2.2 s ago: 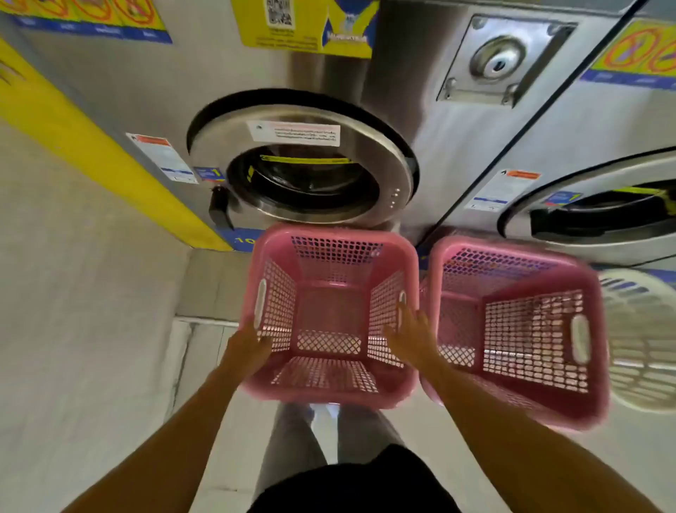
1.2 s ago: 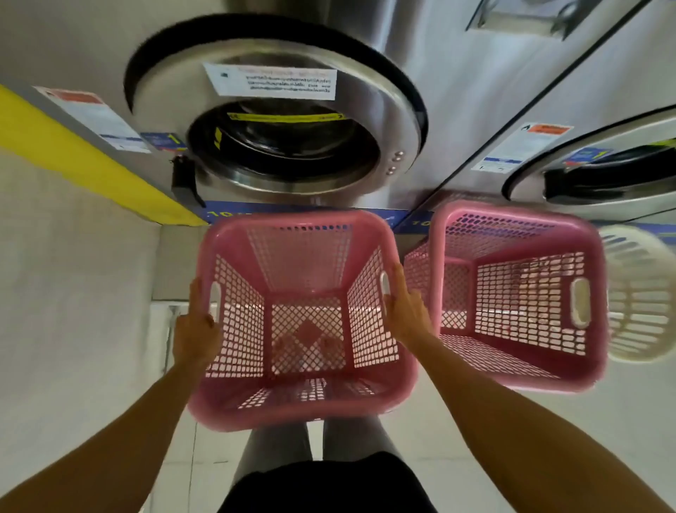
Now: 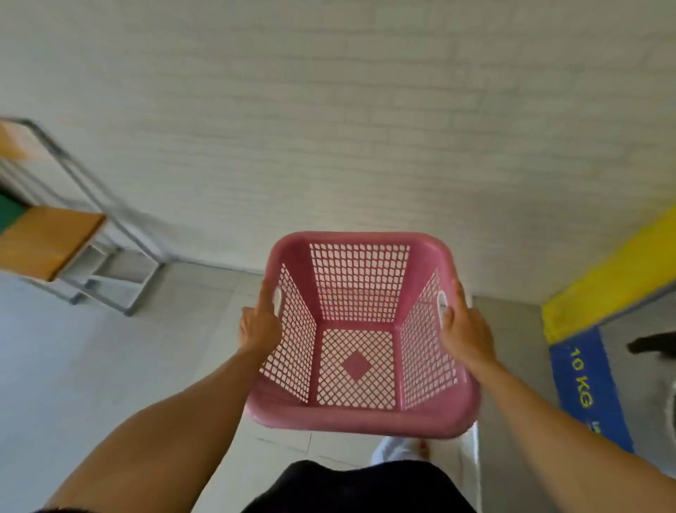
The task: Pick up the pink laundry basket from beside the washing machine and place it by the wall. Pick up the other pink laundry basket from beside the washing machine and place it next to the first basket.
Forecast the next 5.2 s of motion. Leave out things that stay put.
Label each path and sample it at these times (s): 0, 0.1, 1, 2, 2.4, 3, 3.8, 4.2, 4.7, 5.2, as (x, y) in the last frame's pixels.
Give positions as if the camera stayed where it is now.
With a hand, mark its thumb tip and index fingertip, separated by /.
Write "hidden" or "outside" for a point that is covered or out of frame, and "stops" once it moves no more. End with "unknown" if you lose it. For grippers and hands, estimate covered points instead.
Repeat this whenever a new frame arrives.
pink laundry basket: (360, 334) (326, 342) (120, 326) (99, 244) (122, 245) (155, 253) (144, 248) stops
left hand: (279, 307)/(271, 271) (243, 319)/(230, 284) (23, 341)/(7, 323) (52, 239)/(51, 217) (74, 246)/(75, 239) (116, 251)/(117, 247) (112, 240)/(120, 236) (126, 239)/(145, 232) (197, 320)/(225, 316) (274, 461)/(321, 467)
right hand: (448, 306)/(459, 276) (413, 303)/(422, 274) (188, 266)/(189, 243) (159, 233)/(171, 234) (170, 243)/(177, 242) (194, 262)/(204, 255) (157, 248)/(171, 244) (153, 268)/(172, 264) (198, 379)/(227, 377) outside

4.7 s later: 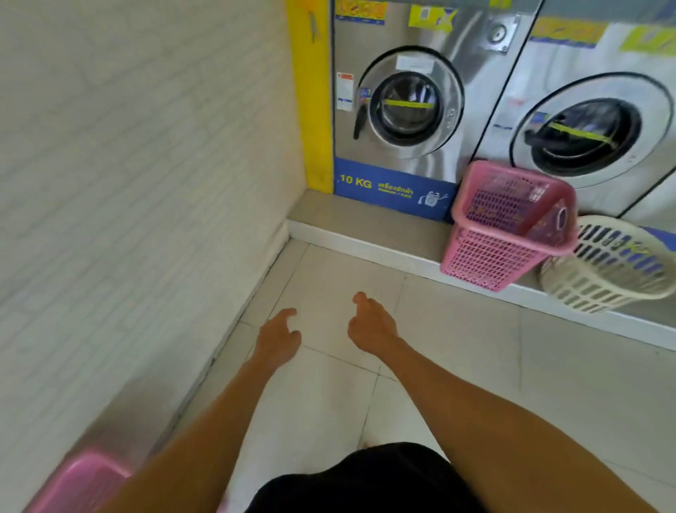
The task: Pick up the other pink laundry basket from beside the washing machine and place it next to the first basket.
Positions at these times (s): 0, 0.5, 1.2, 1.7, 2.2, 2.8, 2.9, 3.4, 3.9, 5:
pink laundry basket: (510, 222) (510, 222) (510, 222) (510, 222) (510, 222) (501, 214) (502, 211) (481, 194) (421, 206) (254, 307)
left hand: (295, 337)/(296, 313) (414, 264)/(417, 237) (451, 196)/(460, 188) (467, 181)/(471, 174) (471, 186)/(468, 181) (463, 188)/(467, 171) (463, 182)/(465, 168) (436, 172)/(429, 160) (377, 211)/(359, 190) (192, 367)/(152, 354)
right hand: (356, 319)/(357, 298) (485, 272)/(491, 259) (536, 215)/(541, 213) (554, 191)/(553, 192) (559, 202)/(571, 201) (560, 212)/(571, 195) (560, 204)/(571, 187) (531, 172)/(531, 155) (443, 167)/(435, 144) (255, 246)/(229, 226)

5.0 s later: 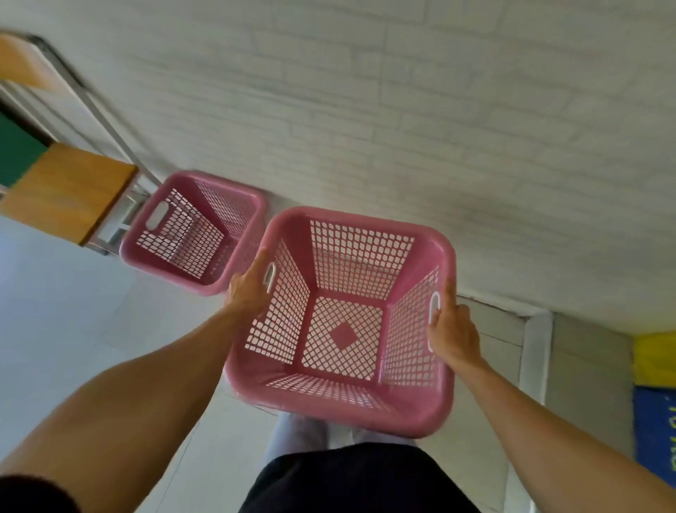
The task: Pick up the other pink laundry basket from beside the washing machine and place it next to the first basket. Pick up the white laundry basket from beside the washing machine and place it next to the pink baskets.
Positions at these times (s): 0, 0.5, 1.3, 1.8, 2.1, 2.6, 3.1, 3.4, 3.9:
pink laundry basket: (345, 320) (309, 277) (309, 265) stops
left hand: (272, 274)/(272, 237) (240, 248)/(247, 216) (255, 244)/(259, 226) (252, 254)/(262, 236) (268, 256)/(286, 247) (334, 314)/(365, 310) outside outside outside
right hand: (433, 307)/(452, 268) (384, 282)/(397, 244) (365, 281)/(372, 251) (366, 273)/(370, 250) (357, 269)/(365, 250) (377, 368)/(406, 356) outside outside outside

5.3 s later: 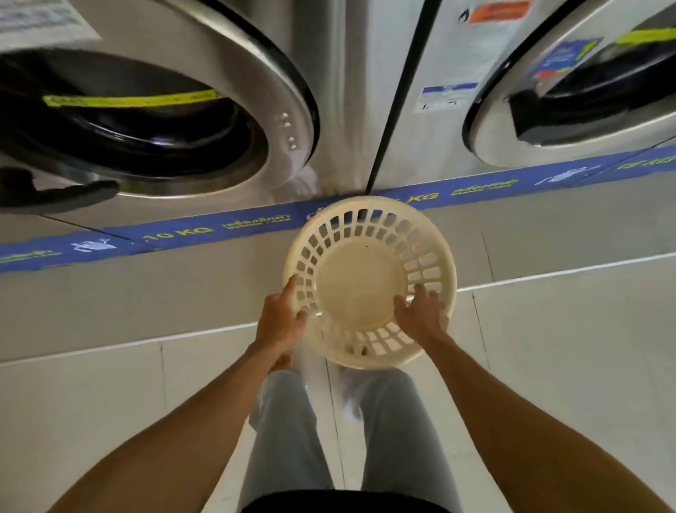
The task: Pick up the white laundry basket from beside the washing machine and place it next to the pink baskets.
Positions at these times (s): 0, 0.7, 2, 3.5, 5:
round white laundry basket: (370, 281) (358, 298) outside outside outside
left hand: (308, 312)/(297, 277) (280, 299)/(274, 262) outside outside outside
right hand: (398, 296)/(416, 289) (443, 296)/(440, 262) outside/(16, 489) outside outside

